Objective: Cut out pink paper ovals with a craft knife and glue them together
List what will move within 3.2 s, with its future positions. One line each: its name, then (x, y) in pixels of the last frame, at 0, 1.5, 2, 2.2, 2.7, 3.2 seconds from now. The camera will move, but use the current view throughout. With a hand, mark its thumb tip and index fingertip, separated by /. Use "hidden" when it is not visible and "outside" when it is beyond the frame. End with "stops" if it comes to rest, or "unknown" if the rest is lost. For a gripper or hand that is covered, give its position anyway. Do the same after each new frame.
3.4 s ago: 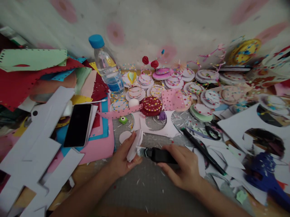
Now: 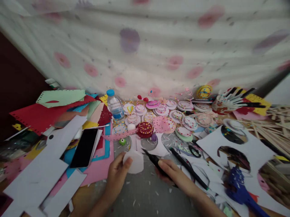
black craft knife: (157, 163) (160, 205) (169, 200) (177, 198) outside (191, 203)
large pale pink paper oval: (134, 162) (141, 188) (142, 189) (141, 187) (143, 200) (128, 207)
left hand: (134, 157)/(132, 159) (136, 194)/(144, 179) (135, 197)/(145, 180) (136, 196)/(144, 179) (138, 208)/(146, 188) (128, 213)/(133, 200)
right hand: (159, 159)/(160, 177) (160, 214)/(164, 215) (170, 204)/(171, 200) (175, 205)/(175, 201) outside (186, 209)/(185, 201)

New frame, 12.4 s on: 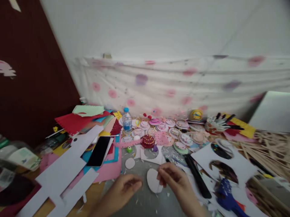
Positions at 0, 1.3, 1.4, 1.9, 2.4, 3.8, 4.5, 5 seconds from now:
large pale pink paper oval: (154, 181) (154, 181) (154, 181) (154, 181) (152, 176) (151, 175) (148, 166) (147, 165)
small pale pink paper oval: (130, 163) (130, 163) (130, 163) (130, 163) (130, 163) hidden (147, 164) (148, 164)
thin silver wire: (159, 184) (150, 168) (149, 167) (162, 162) (194, 174) (189, 191) (191, 193) (159, 186)
left hand: (144, 183)/(146, 184) (149, 162)/(148, 166) (147, 162)/(147, 166) (150, 163)/(151, 162) (153, 185)/(157, 165) (150, 186)/(156, 175) (145, 171)/(149, 163) (156, 179)/(158, 183)
right hand: (161, 171)/(160, 175) (150, 171)/(152, 176) (150, 170)/(152, 176) (174, 158)/(174, 162) (195, 169)/(194, 169) (191, 186)/(189, 188) (194, 188)/(193, 193) (161, 185)/(161, 195)

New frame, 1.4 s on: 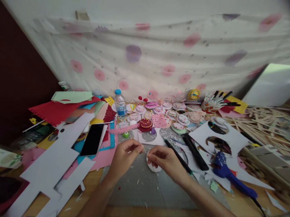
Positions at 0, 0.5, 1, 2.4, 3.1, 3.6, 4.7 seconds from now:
large pale pink paper oval: (154, 163) (154, 163) (149, 157) (148, 158) (144, 150) stops
small pale pink paper oval: (127, 148) (127, 148) (127, 148) hidden (143, 148) stops
thin silver wire: (146, 151) (159, 144) (193, 152) (186, 167) (189, 169) (157, 168) (156, 165)
left hand: (143, 146)/(143, 151) (147, 147)/(147, 146) (150, 167)/(153, 147) (148, 168)/(152, 156) (142, 154)/(145, 146) (154, 162)/(155, 165) (148, 166)/(147, 177)
right hand: (146, 155)/(149, 159) (173, 139)/(172, 143) (194, 146)/(192, 146) (188, 162)/(186, 164) (191, 164)/(190, 168) (160, 167)/(160, 176) (168, 175)/(160, 170)

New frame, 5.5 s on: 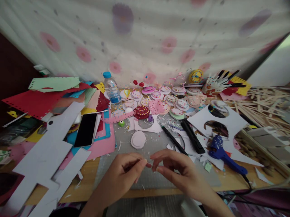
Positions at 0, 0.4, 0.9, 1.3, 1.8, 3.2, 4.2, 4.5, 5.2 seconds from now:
thin silver wire: (150, 163) (150, 164) (150, 161) (151, 162) (150, 163) (153, 158) (148, 172) (147, 162) (154, 172)
left hand: (147, 159)/(150, 173) (146, 159)/(150, 178) (147, 155)/(153, 167) (147, 158)/(150, 169) (147, 158)/(149, 170) (142, 178)/(149, 167) (144, 158)/(142, 175) (140, 161)/(139, 166) (143, 186)/(146, 188)
right hand: (156, 166)/(150, 160) (152, 166)/(148, 164) (153, 162)/(152, 164) (154, 162)/(153, 165) (154, 164)/(151, 167) (163, 159)/(163, 163) (166, 181)/(156, 177) (160, 159)/(153, 161) (162, 166)/(158, 168)

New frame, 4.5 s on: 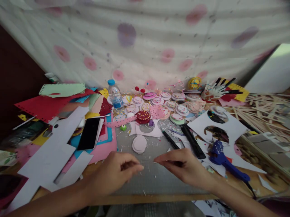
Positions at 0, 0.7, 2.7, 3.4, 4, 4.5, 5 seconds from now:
thin silver wire: (149, 164) (155, 173) (148, 159) (147, 167) (151, 169) (152, 168) (153, 183)
left hand: (142, 163)/(140, 169) (144, 185)/(147, 188) (135, 163)/(140, 158) (131, 166)/(136, 162) (130, 174)/(140, 170) (132, 171)/(139, 165) (135, 167)/(131, 187)
right hand: (161, 161)/(154, 163) (162, 167)/(159, 169) (159, 158)/(152, 155) (166, 171)/(157, 168) (162, 157)/(167, 164) (166, 164)/(159, 162) (178, 184)/(173, 186)

